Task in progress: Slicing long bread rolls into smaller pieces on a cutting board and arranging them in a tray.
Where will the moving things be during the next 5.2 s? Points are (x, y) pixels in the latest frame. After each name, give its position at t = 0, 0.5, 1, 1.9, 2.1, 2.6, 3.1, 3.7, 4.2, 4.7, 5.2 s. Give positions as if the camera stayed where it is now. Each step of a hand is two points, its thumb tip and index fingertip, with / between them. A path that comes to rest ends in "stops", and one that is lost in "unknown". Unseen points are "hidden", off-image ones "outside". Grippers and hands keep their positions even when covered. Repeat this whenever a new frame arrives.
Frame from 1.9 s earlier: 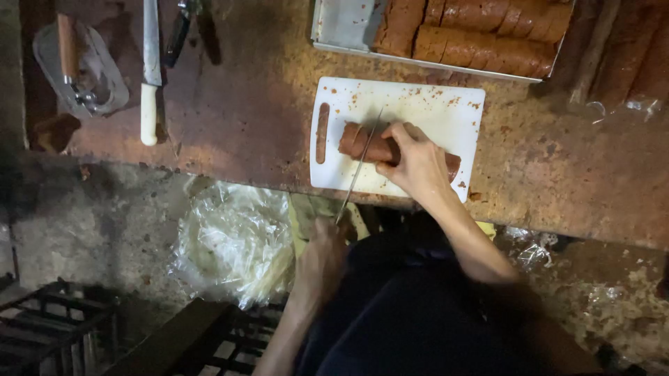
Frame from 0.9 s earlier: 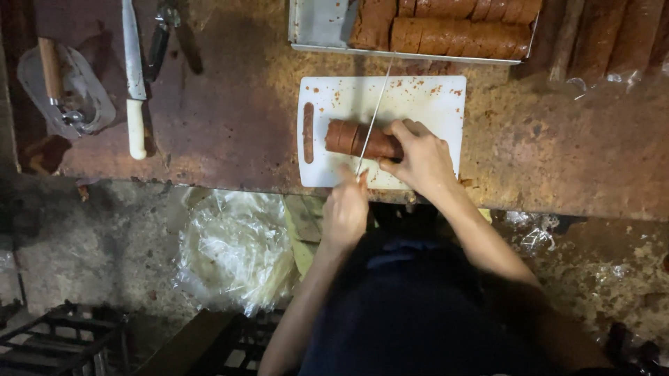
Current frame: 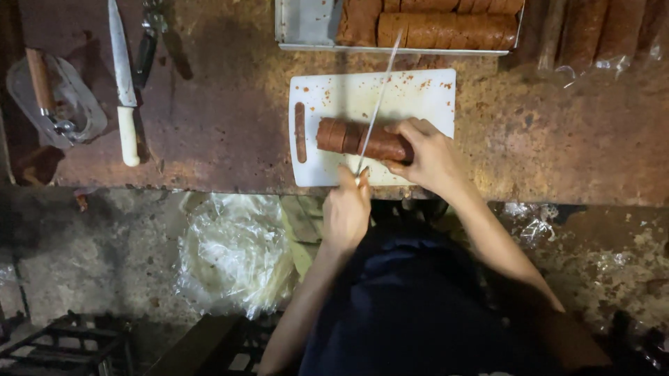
white-handled slicing knife: (372, 125) (355, 194) (374, 143) (378, 152) (383, 137) (387, 150) (391, 145) (407, 140) (389, 161) (422, 139) (378, 207)
left hand: (367, 177)/(352, 182) (353, 227)/(343, 235) (373, 180)/(358, 179) (374, 190)/(354, 187) (376, 180)/(357, 174) (381, 194)/(366, 188) (387, 188)/(371, 186) (404, 178)/(387, 183) (383, 207)/(362, 196) (412, 187)/(391, 186) (373, 244)/(348, 237)
right hand: (382, 168)/(391, 133) (389, 165)/(391, 140) (399, 173)/(398, 138) (391, 172)/(397, 148) (397, 179)/(403, 146) (399, 171)/(409, 148) (402, 174)/(408, 152) (408, 174)/(423, 151) (409, 172)/(421, 152) (418, 178)/(431, 156) (420, 173)/(433, 156)

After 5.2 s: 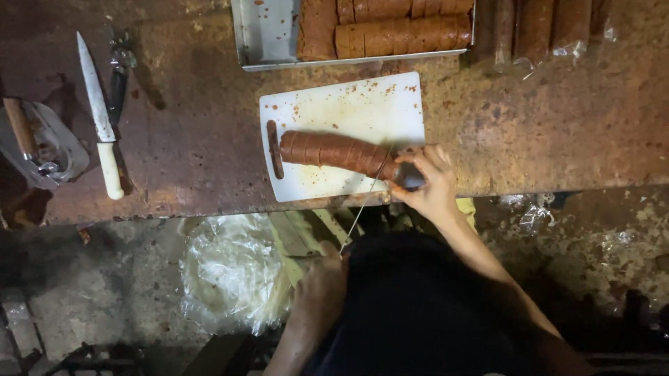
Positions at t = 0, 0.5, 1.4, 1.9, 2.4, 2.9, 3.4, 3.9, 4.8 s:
white-handled slicing knife: (359, 215) (369, 172) (243, 142) (243, 142) (243, 142) (243, 142) (243, 142) (243, 142) (245, 135)
long reddish-brown bread roll: (339, 151) (340, 155) (222, 37) outside (238, 37) stops
long orange-brown bread roll: (604, 18) (604, 18) (604, 18) (604, 18) outside outside (358, 168) (348, 127) (327, 158)
clear plastic wrapper: (604, 22) (604, 22) (604, 22) (604, 22) outside outside (351, 174) (161, 174) hidden
left hand: (351, 254)/(328, 249) (362, 203)/(340, 198) (267, 111)/(231, 85) (269, 62)/(255, 46) (255, 153)/(258, 149) (287, 174)/(288, 171) (328, 175)/(335, 166) (132, 275)/(125, 279) (253, 174)/(233, 173)
right hand: (389, 178)/(399, 161) (402, 184)/(414, 161) (306, 27)/(273, 21) outside outside outside (352, 183)/(366, 130) (359, 150)/(349, 113) (324, 174)/(309, 138)

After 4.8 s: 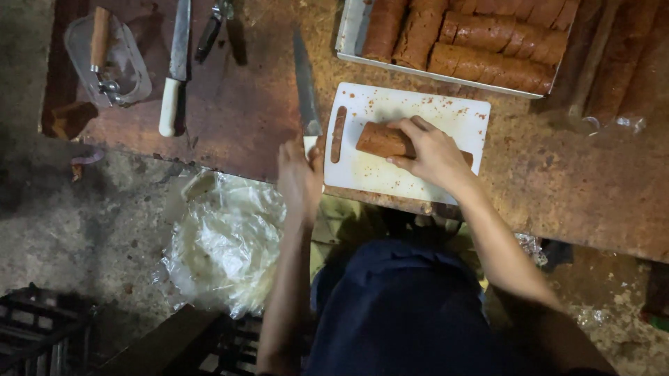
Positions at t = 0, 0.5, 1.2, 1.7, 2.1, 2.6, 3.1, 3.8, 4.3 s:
white-handled slicing knife: (309, 113) (346, 138) (352, 183) (363, 152) (387, 127) (373, 161) (404, 126) (386, 158) (404, 152)
long orange-brown bread roll: (413, 148) (417, 143) (418, 138) (422, 137) (418, 141) (425, 139) (422, 141) (428, 141) (420, 141)
left hand: (316, 148)/(296, 142) (352, 184)/(344, 172) (350, 233)/(352, 215) (364, 183)/(350, 184) (387, 161)/(371, 155) (373, 191)/(356, 193) (402, 162)/(386, 166) (384, 192)/(372, 189) (401, 188)/(384, 179)
right hand: (393, 165)/(389, 129) (388, 161)/(391, 129) (384, 155)/(395, 133) (399, 166)/(401, 134) (396, 161)/(406, 136) (394, 164)/(406, 135) (409, 166)/(420, 141) (417, 177)/(423, 142) (419, 171)/(433, 148)

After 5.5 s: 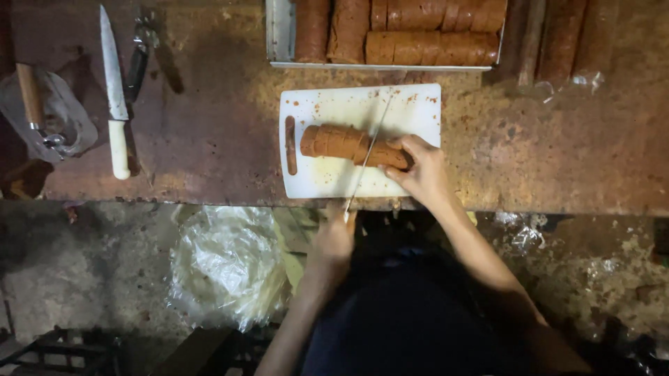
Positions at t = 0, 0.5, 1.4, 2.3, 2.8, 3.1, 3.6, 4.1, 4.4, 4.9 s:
white-handled slicing knife: (360, 175) (371, 150) (373, 171) (363, 210) (398, 157) (418, 144) (386, 192) (281, 146) (249, 134) (244, 139)
long orange-brown bread roll: (356, 146) (361, 147) (365, 144) (366, 144) (370, 141) (371, 142) (375, 135) (366, 139) (355, 144) (345, 142)
left hand: (351, 225)/(347, 223) (366, 191)/(347, 184) (372, 202)/(359, 208) (357, 249)/(338, 254) (393, 196)/(374, 193) (404, 193)/(391, 187) (381, 219)/(365, 221) (292, 185)/(263, 183) (304, 172)/(245, 155) (336, 156)/(339, 116)
right hand: (383, 173)/(390, 150) (390, 179)/(397, 152) (395, 174)/(402, 156) (403, 177)/(412, 161) (409, 180)/(417, 161) (414, 178)/(423, 163) (415, 172)/(426, 156) (413, 180)/(416, 150) (397, 192)/(396, 132) (382, 176)/(376, 135)

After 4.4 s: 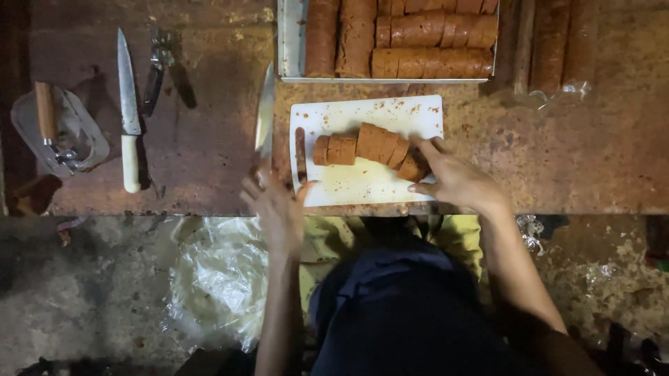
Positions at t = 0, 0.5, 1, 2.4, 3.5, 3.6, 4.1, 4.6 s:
long orange-brown bread roll: (373, 145) (355, 144) (235, 34) (258, 21) (288, 38) stops
long brown bread roll: (580, 41) (580, 41) (580, 41) (580, 41) (589, 49) (517, 127) (391, 165) (387, 126)
clear plastic wrapper: (580, 45) (580, 45) (580, 45) (580, 45) (590, 49) (517, 127) (388, 166) (231, 195)
left hand: (318, 177)/(260, 163) (347, 163)/(350, 125) (300, 90)/(263, 58) (299, 79)/(261, 45) (388, 158)/(399, 161) (406, 147)/(438, 159) (371, 166)/(375, 163) (184, 247)/(184, 245)
right hand: (411, 192)/(407, 136) (393, 180)/(387, 140) (328, 12)/outside outside (546, 89)/(611, 40) (489, 135)/(525, 99) (380, 183)/(401, 138) (389, 155)/(377, 128)

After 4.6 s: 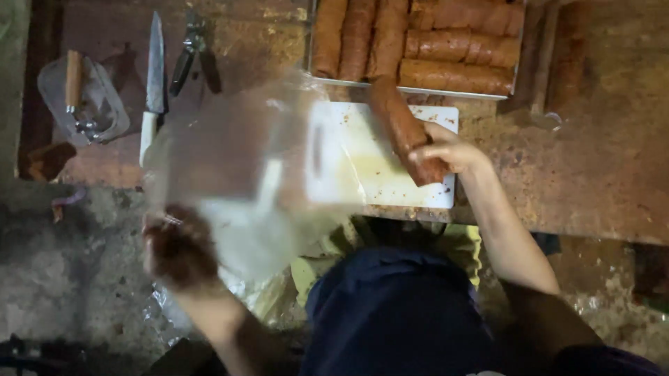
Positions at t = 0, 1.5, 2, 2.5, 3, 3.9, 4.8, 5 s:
white-handled slicing knife: (277, 146) (339, 136) (326, 192) (335, 158) (338, 184) (363, 137) (372, 147) (374, 146)
long brown bread roll: (406, 131) (377, 154) (379, 151) (385, 148) stops
left hand: (199, 223)/(199, 220) (339, 177)/(328, 180) (332, 233)/(323, 243) (338, 192)/(326, 198) (342, 235)/(336, 228) (363, 173)/(350, 177) (372, 186)/(360, 189) (373, 179)/(362, 186)
right hand: (405, 158)/(396, 131) (351, 171)/(352, 140) (348, 166)/(355, 144) (365, 173)/(363, 142) (357, 169)/(366, 141) (369, 171)/(379, 146) (384, 175)/(392, 147) (380, 171)/(390, 144)

